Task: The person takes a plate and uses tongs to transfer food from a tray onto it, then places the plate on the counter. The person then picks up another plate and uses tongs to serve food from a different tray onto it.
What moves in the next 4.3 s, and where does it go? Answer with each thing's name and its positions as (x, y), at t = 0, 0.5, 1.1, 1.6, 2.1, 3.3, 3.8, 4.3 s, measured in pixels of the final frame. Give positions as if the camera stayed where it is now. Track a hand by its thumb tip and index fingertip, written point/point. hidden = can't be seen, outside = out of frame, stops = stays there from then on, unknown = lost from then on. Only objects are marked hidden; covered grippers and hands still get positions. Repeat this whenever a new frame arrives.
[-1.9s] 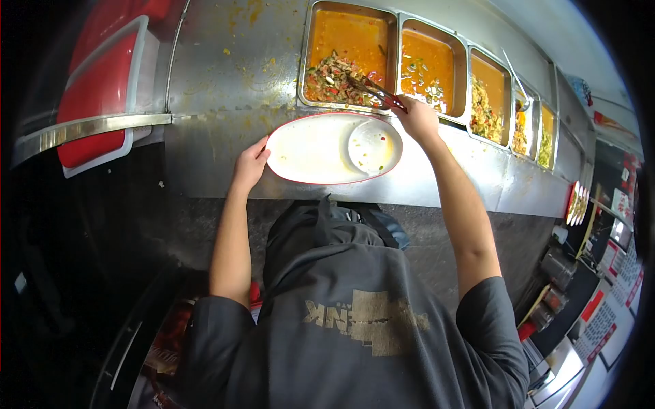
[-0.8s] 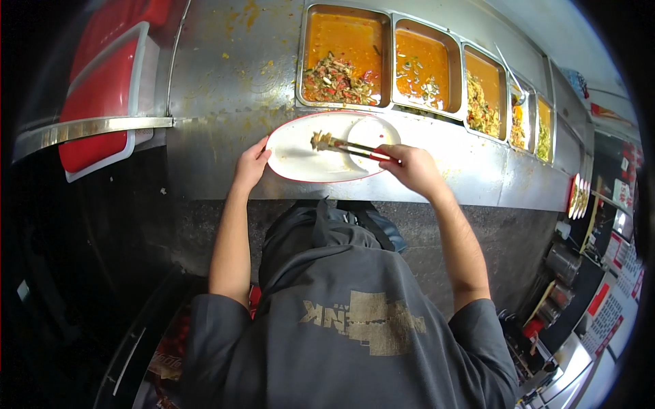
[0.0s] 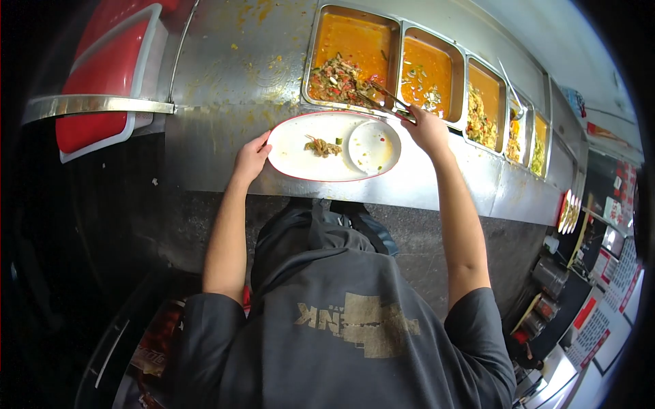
metal tongs with red handles: (388, 101) (390, 97) (397, 129) (391, 150) (381, 100) (379, 154) (393, 127) (382, 99)
right hand: (404, 121)/(411, 113) (407, 114)/(410, 108) (420, 151)/(424, 137) (411, 176)/(418, 160) (393, 123)/(402, 109) (401, 176)/(405, 158) (413, 152)/(420, 137) (399, 120)/(406, 111)

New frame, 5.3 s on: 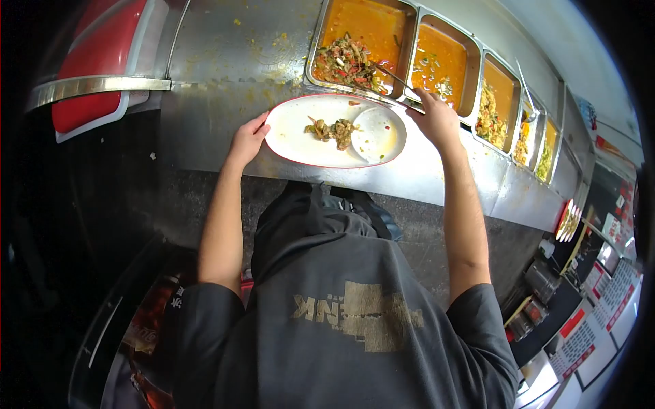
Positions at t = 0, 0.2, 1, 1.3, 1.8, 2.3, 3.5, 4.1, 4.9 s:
metal tongs with red handles: (397, 87) (387, 81) (399, 103) (364, 145) (385, 78) (373, 69) (388, 139) (389, 88) (373, 130)
right hand: (410, 110)/(418, 91) (403, 99)/(411, 86) (419, 129)/(421, 115) (386, 165)/(388, 145) (399, 103)/(410, 91) (389, 87)/(394, 78) (416, 167)/(420, 145) (412, 111)/(416, 97) (402, 151)/(402, 136)

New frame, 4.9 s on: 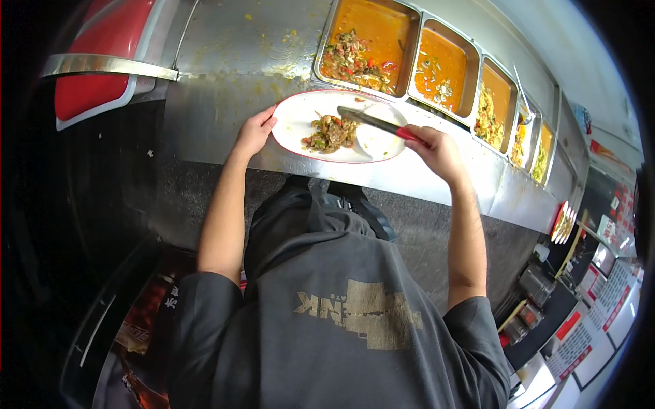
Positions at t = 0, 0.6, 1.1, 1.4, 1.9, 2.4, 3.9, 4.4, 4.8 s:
metal tongs with red handles: (381, 124) (388, 79) (374, 59) (389, 60) (380, 126) (411, 113) (403, 96) (406, 145) (388, 83)
right hand: (408, 145)/(408, 131) (406, 104)/(413, 92) (387, 76)/(393, 69) (407, 81)/(410, 74) (405, 149)/(408, 135) (422, 138)/(432, 124) (427, 121)/(427, 111) (429, 169)/(431, 146) (404, 105)/(412, 90)

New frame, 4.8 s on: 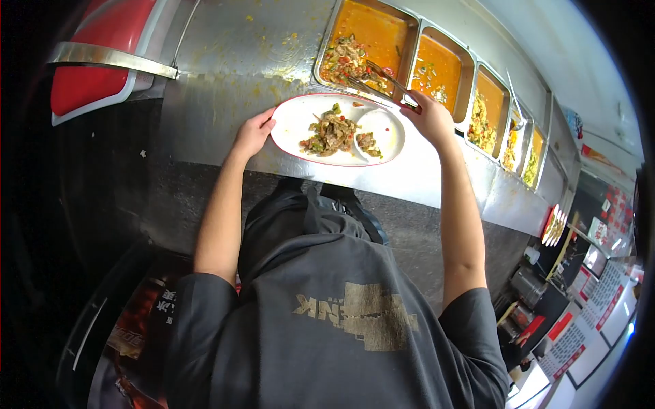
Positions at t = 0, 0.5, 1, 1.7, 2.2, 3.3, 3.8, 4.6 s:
metal tongs with red handles: (387, 88) (371, 80) (394, 78) (365, 133) (372, 74) (388, 115) (399, 102) (370, 61)
right hand: (403, 110)/(410, 95) (389, 95)/(392, 88) (415, 101)/(419, 91) (392, 150)/(390, 131) (387, 93)/(396, 75) (414, 135)/(415, 122) (419, 132)/(424, 111) (388, 78)/(392, 67)

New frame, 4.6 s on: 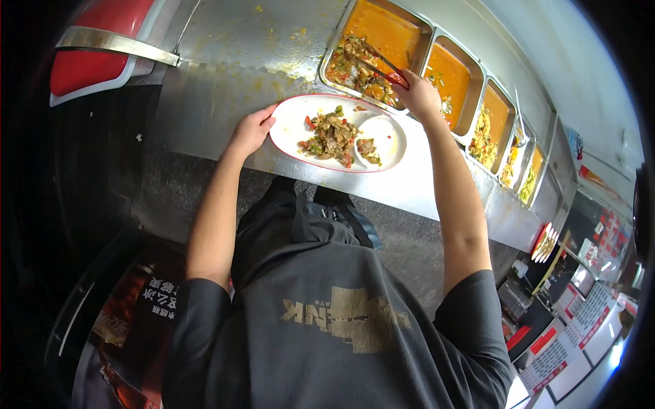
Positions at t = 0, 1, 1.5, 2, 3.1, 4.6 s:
white oval plate with red rim: (338, 133) (339, 133) (339, 133) (336, 133) (339, 132) (469, 238)
metal tongs with red handles: (380, 65) (382, 148) (385, 79) (385, 84) (418, 126) (507, 252)
left hand: (275, 118)/(275, 106) (274, 119)/(273, 106) (274, 119)/(275, 107) (274, 118)/(272, 106) (270, 127)/(270, 112) (451, 219)/(456, 204)
right hand: (396, 85)/(401, 73) (403, 173)/(410, 153) (397, 101)/(405, 90) (404, 110)/(408, 101) (402, 155)/(409, 156) (489, 268)/(489, 267)

